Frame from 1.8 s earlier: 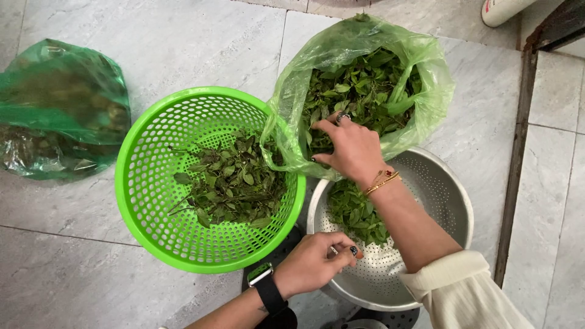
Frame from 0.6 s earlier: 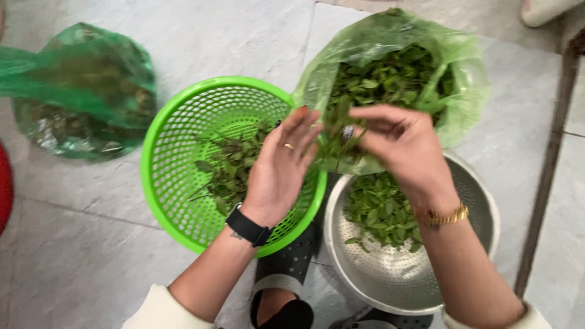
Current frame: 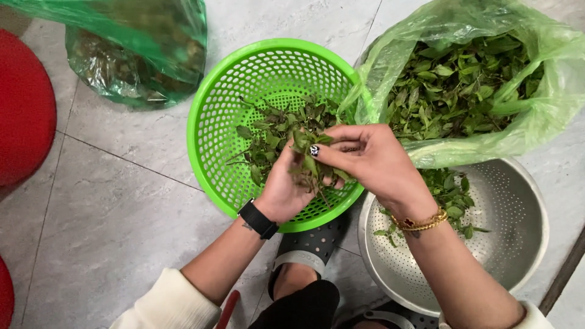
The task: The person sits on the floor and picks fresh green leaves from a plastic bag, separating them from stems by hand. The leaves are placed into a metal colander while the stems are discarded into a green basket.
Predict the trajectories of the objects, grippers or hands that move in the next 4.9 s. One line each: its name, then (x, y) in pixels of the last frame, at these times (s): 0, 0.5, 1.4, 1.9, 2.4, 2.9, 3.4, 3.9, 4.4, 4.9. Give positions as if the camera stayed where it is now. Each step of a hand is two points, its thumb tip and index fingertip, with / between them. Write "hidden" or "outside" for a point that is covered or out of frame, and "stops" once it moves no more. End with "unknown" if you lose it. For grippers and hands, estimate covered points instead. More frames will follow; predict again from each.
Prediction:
leafy green herb sprigs: (313, 157) (321, 143) (321, 139) (320, 137) (321, 139) (307, 134) (303, 134) (304, 136) (303, 135) (306, 147)
left hand: (304, 131)/(333, 139) (299, 123)/(330, 135) (298, 136)/(319, 127) (299, 133)/(320, 123) (311, 145)/(308, 132) (290, 134)/(285, 123) (291, 138)/(286, 129) (298, 140)/(297, 126) (293, 134)/(294, 124) (302, 139)/(308, 131)
right hand: (315, 151)/(311, 144) (333, 134)/(331, 130) (342, 152)/(345, 109) (345, 150)/(345, 117) (339, 164)/(343, 116) (323, 182)/(338, 115) (342, 160)/(341, 125) (337, 151)/(333, 131) (327, 154)/(324, 145) (329, 153)/(331, 144)

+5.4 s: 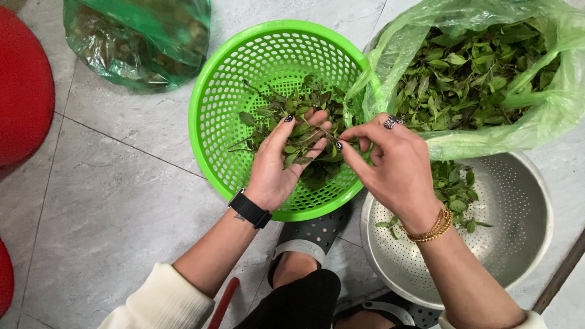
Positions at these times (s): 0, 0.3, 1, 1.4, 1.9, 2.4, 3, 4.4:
leafy green herb sprigs: (306, 139) (308, 139) (307, 144) (310, 147) (331, 158) (334, 157) (335, 160) (349, 169)
left hand: (293, 121)/(315, 113) (292, 121)/(312, 110) (292, 120)/(315, 109) (301, 122)/(323, 114) (285, 117)/(291, 109) (287, 119)/(302, 115) (302, 139)/(314, 113) (300, 144)/(298, 136)
right hand: (343, 146)/(342, 139) (351, 148)/(346, 139) (336, 171)/(328, 163) (332, 177)/(326, 172) (353, 174)/(350, 162) (357, 176)/(354, 162) (353, 179)/(353, 166) (368, 191)/(364, 177)

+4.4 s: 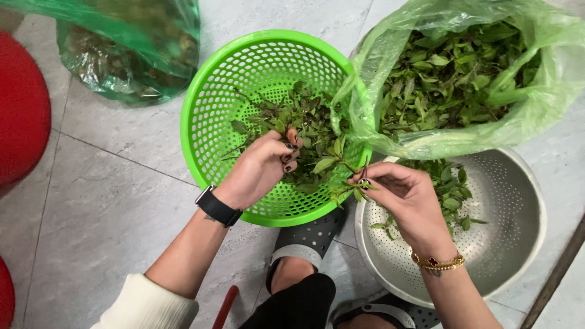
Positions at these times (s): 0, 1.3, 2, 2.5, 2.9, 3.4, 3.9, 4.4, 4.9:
leafy green herb sprigs: (342, 168) (411, 193) (439, 192) (435, 190) (430, 173) (433, 170) (439, 192) (432, 178) (426, 178)
short herb stem with small leaves: hidden hidden hidden hidden (442, 218) (461, 239) (455, 247) (443, 247) (435, 245)
left hand: (292, 145)/(290, 138) (433, 204)/(406, 202) (475, 219)/(457, 210) (463, 211)/(454, 205) (456, 199)/(449, 194) (460, 198)/(466, 193) (455, 217)/(472, 195) (444, 208)/(437, 209) (436, 209)/(428, 206)
right hand: (362, 189)/(357, 175) (418, 225)/(419, 213) (454, 217)/(462, 212) (448, 216)/(456, 213) (457, 218)/(465, 213) (463, 241)/(474, 235) (465, 255)/(467, 246) (454, 253)/(458, 248) (444, 252)/(449, 243)

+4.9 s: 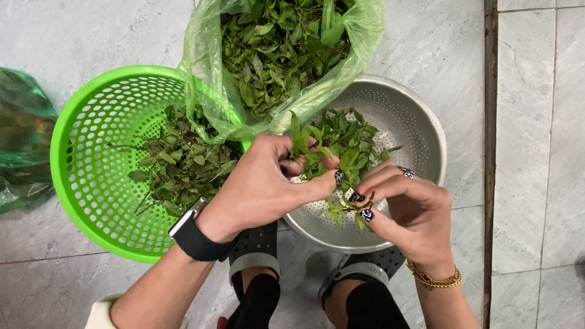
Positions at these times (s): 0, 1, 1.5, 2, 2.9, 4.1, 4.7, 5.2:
leafy green herb sprigs: (313, 152) (307, 149) (312, 156) (313, 157) (278, 141) (279, 145) (249, 140) (254, 138)
short herb stem with small leaves: (351, 207) (342, 206) (341, 195) (339, 193) (349, 192) (343, 164) (347, 168) (335, 171)
left hand: (333, 176)/(328, 175) (322, 173)/(309, 180) (322, 174)/(319, 174) (320, 171)/(314, 169) (302, 157)/(315, 148) (306, 159)/(313, 149) (278, 153)/(288, 146) (268, 150)/(291, 159)
right hand: (360, 210)/(362, 199) (361, 211)/(361, 196) (346, 201)/(348, 190) (345, 199)/(348, 188) (359, 198)/(360, 184) (349, 166)/(349, 155) (355, 172)/(355, 156) (342, 176)/(342, 160)

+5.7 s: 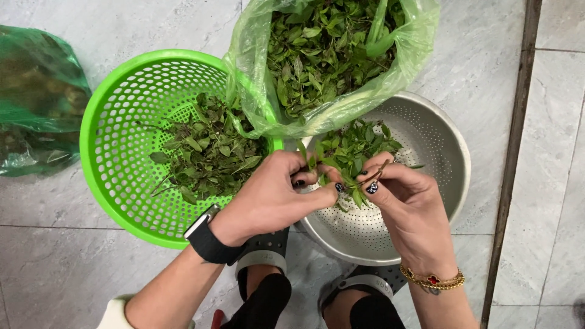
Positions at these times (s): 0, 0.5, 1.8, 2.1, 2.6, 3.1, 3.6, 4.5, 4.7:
leafy green herb sprigs: (314, 163) (311, 149) (323, 159) (321, 154) (320, 157) (300, 137) (306, 154) (300, 144) (301, 145)
short herb stem with small leaves: (364, 181) (363, 184) (370, 173) (374, 172) (372, 175) (379, 171) (401, 162) hidden hidden
left hand: (330, 192)/(334, 190) (333, 176)/(307, 186) (344, 176)/(348, 174) (347, 183)/(352, 165) (341, 179)/(341, 179) (329, 164)/(333, 165) (334, 175)/(342, 163) (294, 137)/(325, 138) (294, 137)/(327, 134)
right hand: (366, 187)/(365, 173) (368, 187)/(369, 175) (380, 177)/(384, 161) (386, 176)/(390, 160) (381, 179)/(386, 163) (388, 175)/(389, 164) (404, 164)/(402, 165) (294, 210)/(279, 196) (332, 182)/(331, 170)

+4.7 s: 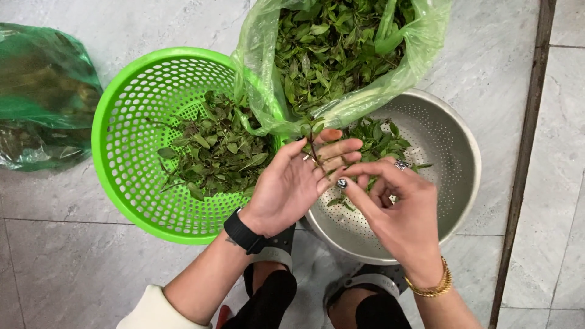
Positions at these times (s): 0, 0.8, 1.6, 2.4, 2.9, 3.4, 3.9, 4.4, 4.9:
leafy green herb sprigs: (314, 146) (309, 146) (319, 141) (325, 150) (321, 154) (328, 158) (348, 159) (402, 144) (268, 155)
left hand: (307, 139)/(340, 136) (288, 137)/(334, 123) (230, 158)/(263, 125) (301, 174)/(317, 142) (307, 188)/(293, 122) (306, 191)/(295, 114) (324, 180)/(325, 121) (339, 190)/(318, 140) (337, 215)/(336, 212)
right hand: (344, 184)/(343, 172) (335, 179)/(332, 171) (332, 186)/(325, 173) (336, 195)/(330, 181) (339, 198)/(332, 186) (344, 198)/(339, 188) (358, 198)/(353, 187) (399, 192)/(398, 180) (301, 191)/(297, 185)

